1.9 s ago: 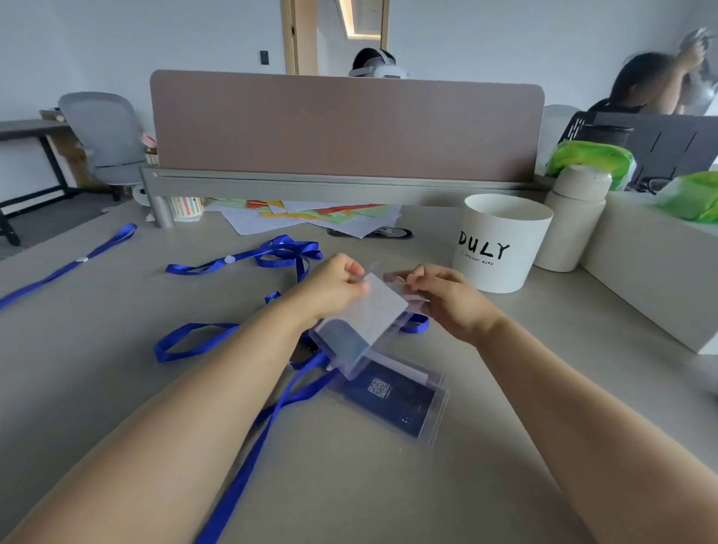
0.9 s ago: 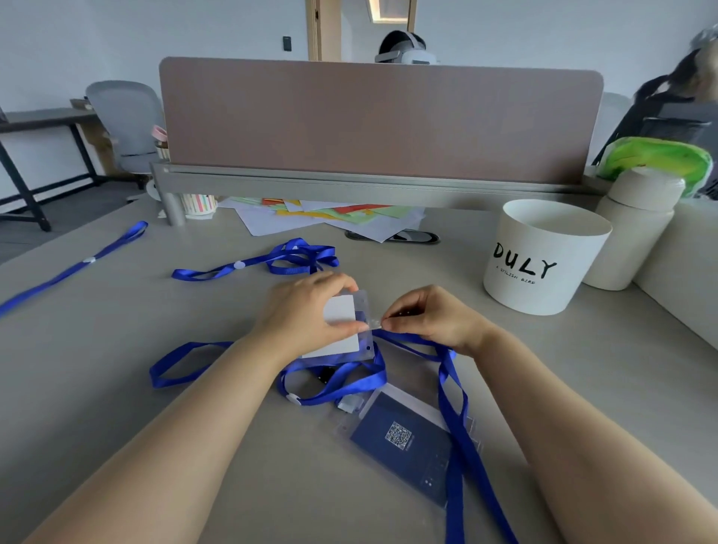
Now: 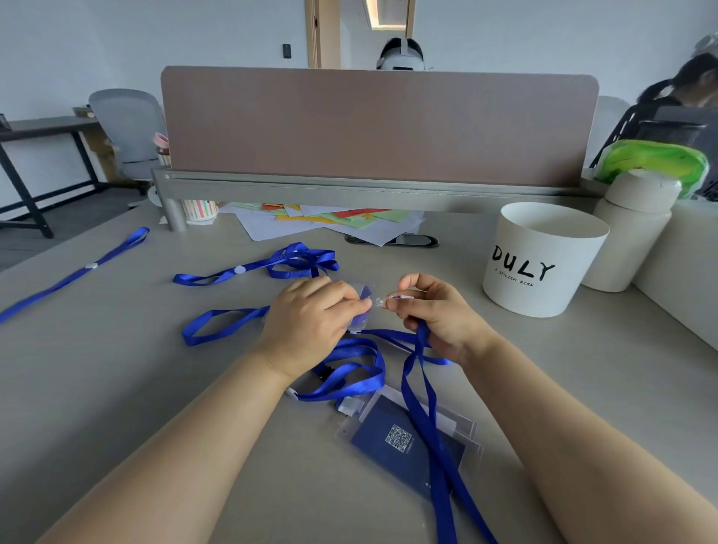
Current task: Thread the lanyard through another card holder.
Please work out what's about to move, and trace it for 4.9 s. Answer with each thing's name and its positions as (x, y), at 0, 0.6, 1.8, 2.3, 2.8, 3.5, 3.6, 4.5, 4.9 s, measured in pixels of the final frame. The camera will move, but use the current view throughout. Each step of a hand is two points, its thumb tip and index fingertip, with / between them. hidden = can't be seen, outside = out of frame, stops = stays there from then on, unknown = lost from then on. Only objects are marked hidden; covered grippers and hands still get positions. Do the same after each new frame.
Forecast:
clear card holder with white card: (346, 311) (343, 319) (340, 305) (340, 330) (328, 332) (368, 335) (348, 324) (371, 257) (425, 274)
blue lanyard with clear clip: (431, 432) (431, 433) (430, 442) (422, 442) (426, 426) (421, 371) (400, 369) (451, 240) (520, 195)
left hand: (362, 300)/(364, 300) (371, 312)/(365, 306) (350, 299)/(352, 300) (343, 298)/(357, 273) (335, 261)/(355, 285) (441, 299)/(447, 322) (427, 280)/(421, 301) (415, 163)/(418, 204) (448, 178)/(449, 221)
right hand: (385, 306)/(398, 290) (375, 313)/(381, 299) (377, 307)/(386, 296) (376, 305)/(382, 292) (413, 264)/(409, 259) (481, 211)/(470, 182) (495, 212)/(485, 183) (447, 260)/(450, 261) (525, 208)/(528, 207)

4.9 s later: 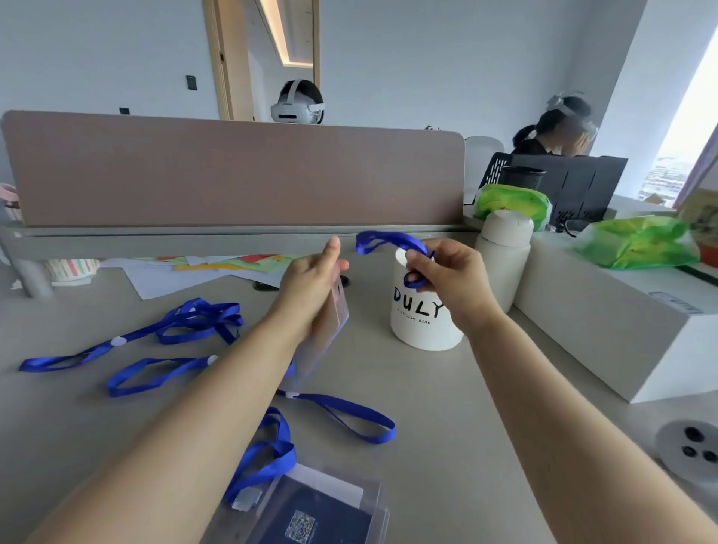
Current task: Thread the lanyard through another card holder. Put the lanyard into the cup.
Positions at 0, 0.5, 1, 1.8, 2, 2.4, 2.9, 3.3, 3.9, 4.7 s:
clear card holder with white card: (321, 333) (360, 308) (342, 317) (90, 410) (77, 419) (103, 441) (102, 420) (106, 416) (128, 421) (178, 406)
blue lanyard with clear clip: (402, 247) (446, 233) hidden hidden hidden hidden hidden hidden hidden hidden
blue lanyard with white slider: (163, 371) (163, 371) (163, 371) (181, 366) (178, 372) (174, 334) (155, 360) (155, 360) (170, 316) (232, 351)
left hand: (334, 235)/(338, 278) (364, 234)/(359, 269) (341, 253)/(345, 276) (113, 370)/(113, 361) (111, 368)/(104, 369) (175, 359)/(172, 337) (112, 342)/(124, 336) (92, 347)/(94, 346) (152, 337)/(191, 339) (227, 335)/(231, 348)
right hand: (408, 258)/(409, 258) (440, 243)/(444, 249) (401, 262)/(405, 273) (205, 357)/(205, 346) (202, 370)/(202, 367) (187, 297)/(177, 299) (186, 349)/(182, 361) (210, 373)/(207, 372) (220, 308)/(201, 287) (241, 330)/(231, 327)

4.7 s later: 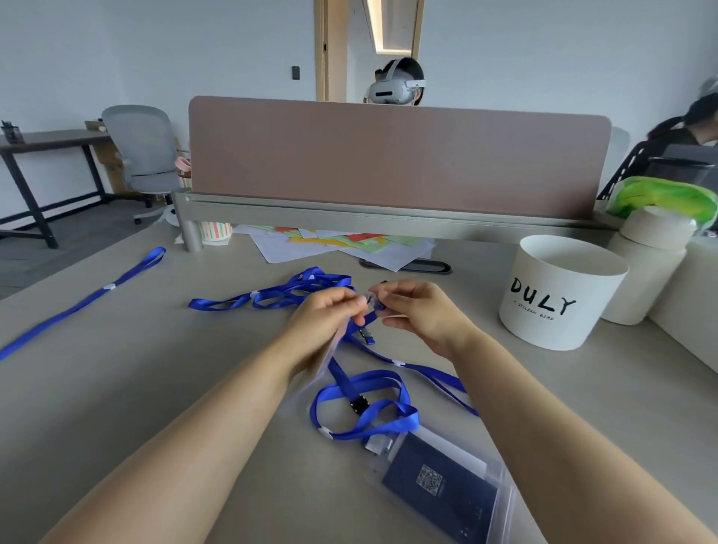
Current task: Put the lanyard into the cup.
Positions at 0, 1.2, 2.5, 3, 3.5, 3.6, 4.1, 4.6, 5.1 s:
clear card holder with white card: (323, 353) (353, 351) (355, 356) (353, 363) (346, 367) (347, 366) (343, 364) (338, 373) (333, 370)
blue lanyard with white slider: (368, 314) (415, 365) (424, 369) (424, 365) (423, 362) (423, 361) (418, 360) (419, 362) (428, 349)
left hand: (364, 299)/(369, 311) (395, 299)/(375, 324) (394, 341)/(383, 327) (394, 335)/(385, 324) (397, 328)/(390, 325) (396, 328)/(391, 324) (388, 328)/(384, 331) stops
right hand: (375, 296)/(367, 292) (397, 332)/(401, 336) (403, 336)/(396, 336) (396, 341)/(398, 327) (395, 335)/(403, 325) (394, 334)/(402, 326) (395, 334)/(394, 327) (394, 335)/(398, 326) (394, 317)/(388, 307)

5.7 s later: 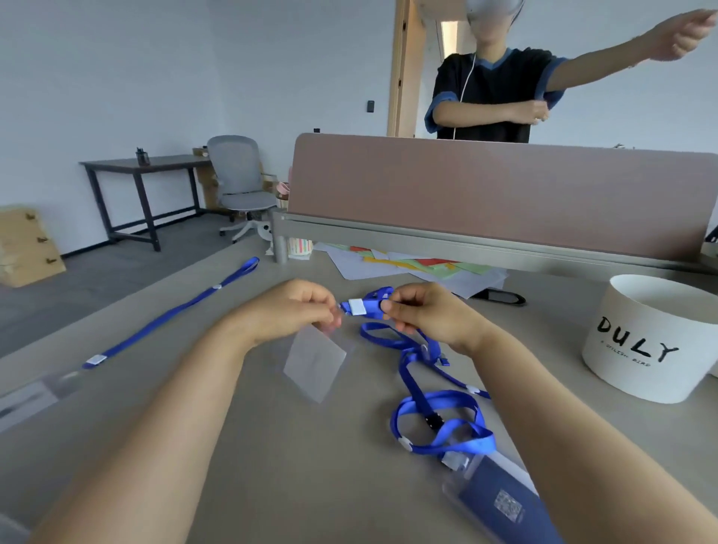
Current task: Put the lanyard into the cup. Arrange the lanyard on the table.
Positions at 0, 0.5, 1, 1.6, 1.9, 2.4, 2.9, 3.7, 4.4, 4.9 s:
clear card holder with white card: (314, 362) (197, 391) (148, 393) (154, 386) (131, 357) (113, 337) (151, 383) (112, 398) (130, 450) (142, 448)
blue lanyard with white slider: (387, 328) (301, 333) (239, 351) (226, 354) (216, 339) (244, 284) (271, 298) (262, 310) (250, 288) (233, 321)
left hand: (335, 321)/(342, 330) (229, 305)/(211, 337) (160, 293)/(151, 320) (183, 286)/(178, 305) (172, 244)/(169, 266) (141, 212)/(146, 232) (174, 279)/(161, 300) (168, 317)/(135, 342) (207, 286)/(210, 308) (201, 320)/(203, 342)
right hand: (379, 305)/(386, 320) (266, 281)/(268, 296) (195, 318)/(193, 314) (203, 335)/(206, 320) (197, 300)/(198, 323) (285, 287)/(261, 293) (314, 295)/(301, 305) (271, 293)/(278, 306) (234, 257)/(237, 285) (277, 307)/(267, 300)

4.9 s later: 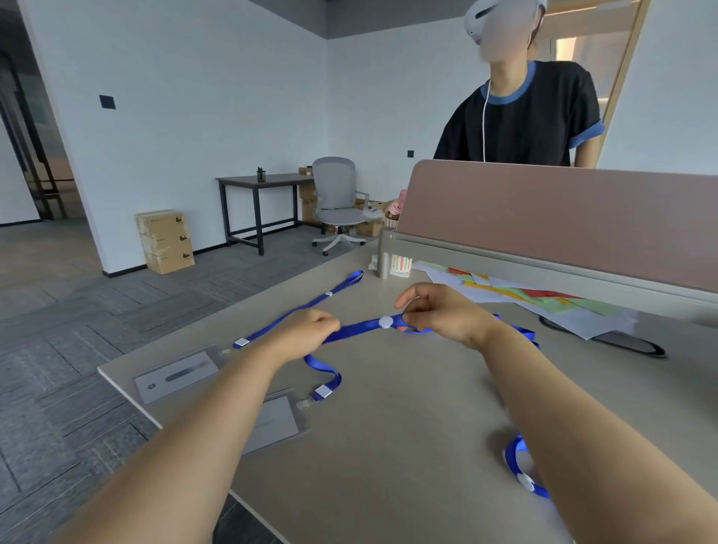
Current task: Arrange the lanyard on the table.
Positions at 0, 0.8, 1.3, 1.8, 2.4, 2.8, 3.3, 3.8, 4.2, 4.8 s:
clear card holder with white card: (273, 423) (273, 423) (273, 423) (273, 423) (273, 423) (273, 423) (273, 423) (257, 422) (245, 417) (212, 403)
blue lanyard with white slider: (365, 326) (374, 317) (358, 301) (336, 291) (343, 323) (350, 322) (338, 328) (339, 324) (339, 330) (329, 325)
left hand: (339, 322)/(338, 341) (367, 312)/(370, 317) (355, 297)/(360, 295) (335, 313)/(329, 296) (346, 311)/(346, 301) (345, 317)/(346, 311) (331, 319)/(322, 316) (281, 398)/(276, 374) (255, 393)/(255, 379) (226, 396)/(222, 387)
right hand: (403, 320)/(397, 312) (402, 302)/(395, 295) (373, 284)/(359, 308) (373, 257)/(365, 260) (358, 288)/(358, 286) (364, 294)/(372, 279) (355, 293)/(350, 290) (334, 341)/(312, 335) (320, 362)/(305, 345) (287, 359)/(276, 357)

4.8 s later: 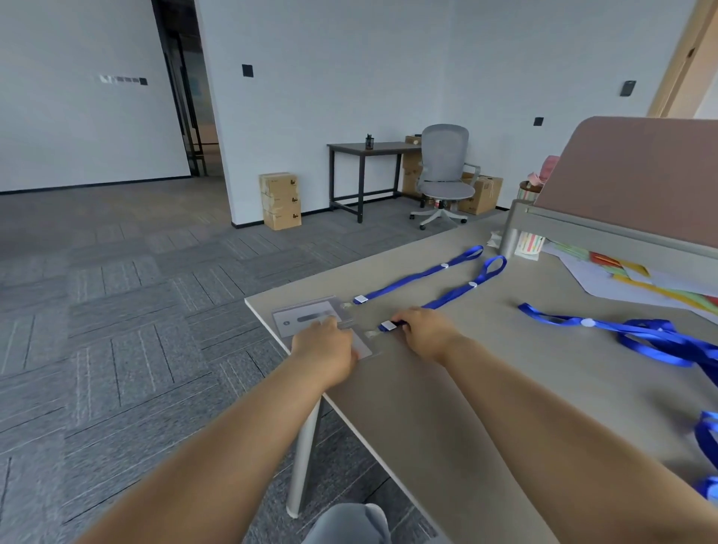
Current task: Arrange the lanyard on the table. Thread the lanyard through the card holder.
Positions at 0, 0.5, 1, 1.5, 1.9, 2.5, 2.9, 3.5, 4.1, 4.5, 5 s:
blue lanyard with black buckle: (707, 449) (707, 449) (707, 449) outside outside outside outside outside outside outside outside
left hand: (352, 346)/(345, 337) (425, 342)/(417, 340) outside outside outside outside outside outside outside outside outside
right hand: (407, 324)/(394, 320) (471, 337)/(455, 328) outside outside outside outside outside outside outside outside outside

